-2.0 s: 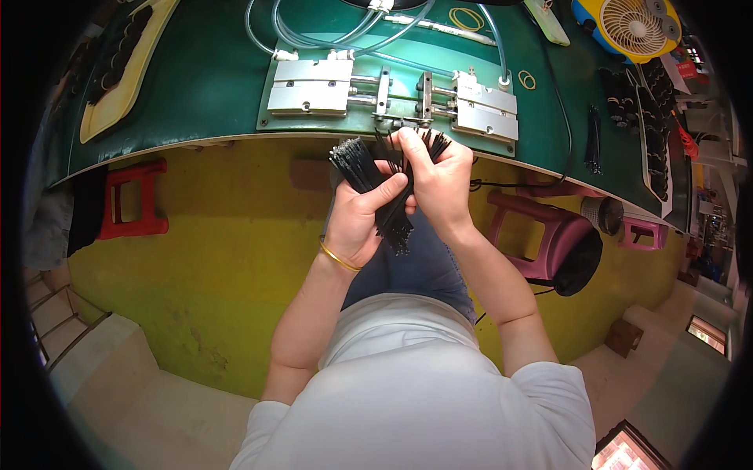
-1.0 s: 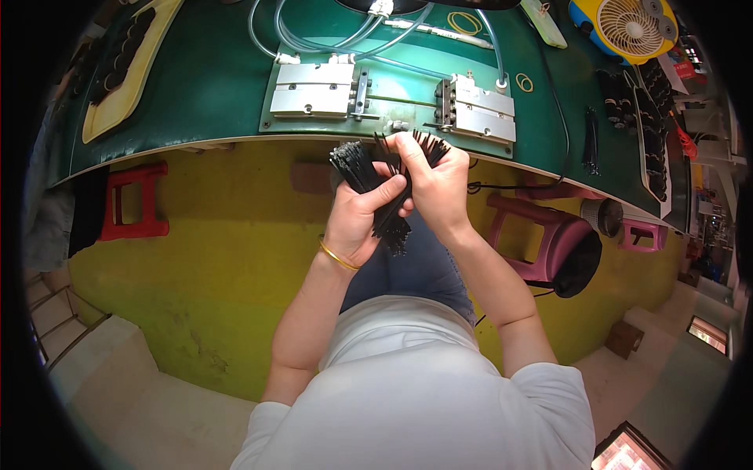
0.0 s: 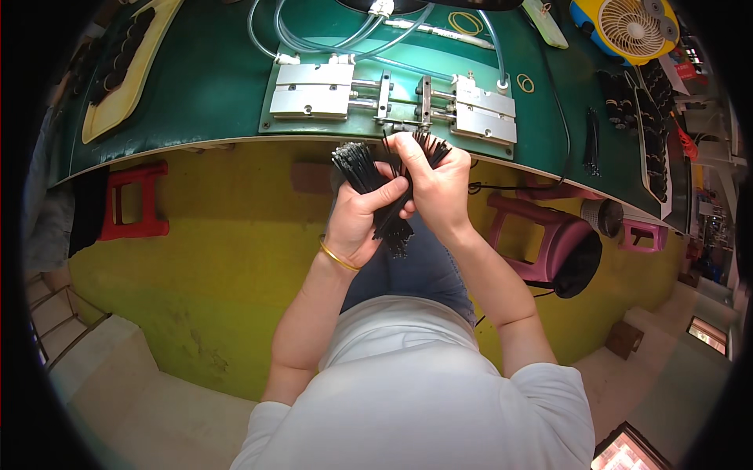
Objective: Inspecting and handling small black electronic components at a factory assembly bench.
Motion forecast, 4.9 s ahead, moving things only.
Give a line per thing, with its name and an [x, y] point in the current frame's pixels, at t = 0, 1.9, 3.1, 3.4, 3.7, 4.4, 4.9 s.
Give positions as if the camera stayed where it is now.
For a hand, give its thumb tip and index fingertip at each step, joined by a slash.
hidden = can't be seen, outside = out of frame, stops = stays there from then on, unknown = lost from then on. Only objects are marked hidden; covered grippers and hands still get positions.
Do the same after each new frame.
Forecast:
left hand: [401, 180]/[397, 178] [406, 179]/[401, 178] [400, 197]/[404, 177] [408, 189]/[411, 170] [399, 180]/[401, 168] stops
right hand: [402, 136]/[390, 153] [404, 135]/[392, 154] [406, 154]/[399, 170] [408, 141]/[397, 151] [403, 135]/[391, 147] [406, 137]/[397, 156] [405, 135]/[392, 149]

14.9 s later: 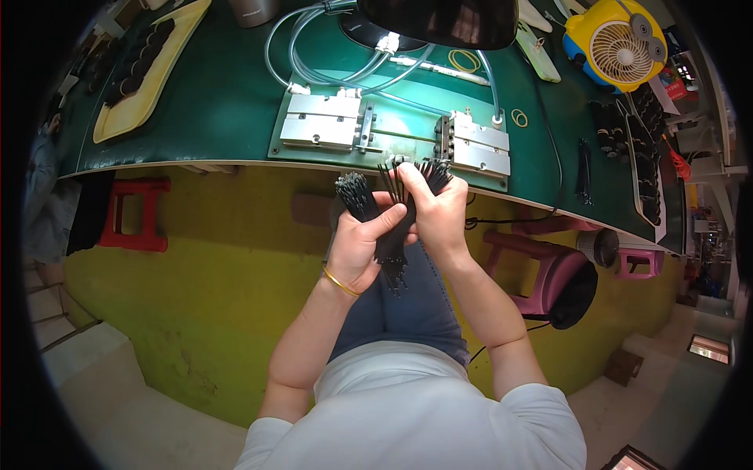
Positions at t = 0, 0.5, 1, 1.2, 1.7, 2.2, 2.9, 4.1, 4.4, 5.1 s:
loose bundle of thin black wires: [385, 226] [385, 227] [384, 230] [386, 230] [385, 228] [386, 224] [369, 300] [376, 291] [389, 292] [363, 302]
black wire bundle with rubber band: hidden hidden hidden hidden hidden hidden [604, 137] [588, 185] [422, 289] [374, 310]
left hand: [400, 206]/[397, 201] [399, 205]/[402, 200] [398, 208]/[400, 204] [399, 209]/[401, 206] [398, 206]/[400, 203] [399, 204]/[401, 200] [378, 284]/[383, 288] [388, 274]/[403, 271] [395, 279]/[413, 262] [381, 286]/[387, 287]
right hand: [406, 166]/[396, 177] [404, 167]/[397, 186] [405, 169]/[394, 180] [407, 169]/[395, 180] [407, 166]/[396, 177] [405, 161]/[396, 178] [582, 137]/[588, 153] [599, 216]/[582, 206] [441, 306]/[434, 294] [398, 327]/[397, 320]

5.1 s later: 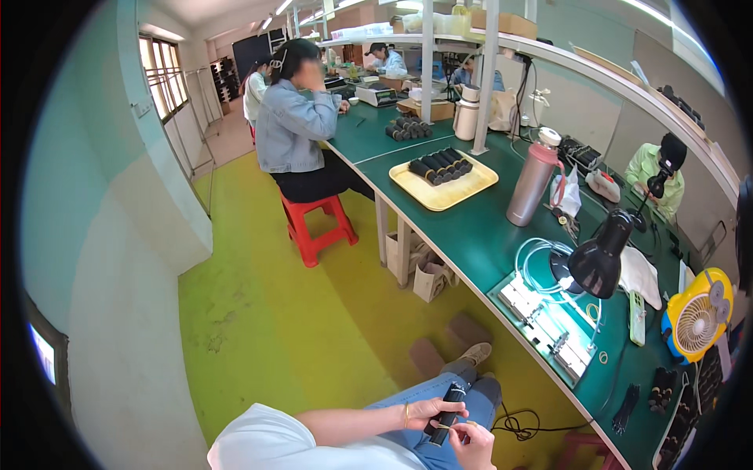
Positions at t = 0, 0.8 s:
loose bundle of thin black wires: [440, 410] [410, 358]
left hand: [461, 408]/[461, 414] [420, 344]/[416, 351]
right hand: [452, 433]/[456, 429] [418, 426]/[421, 425]

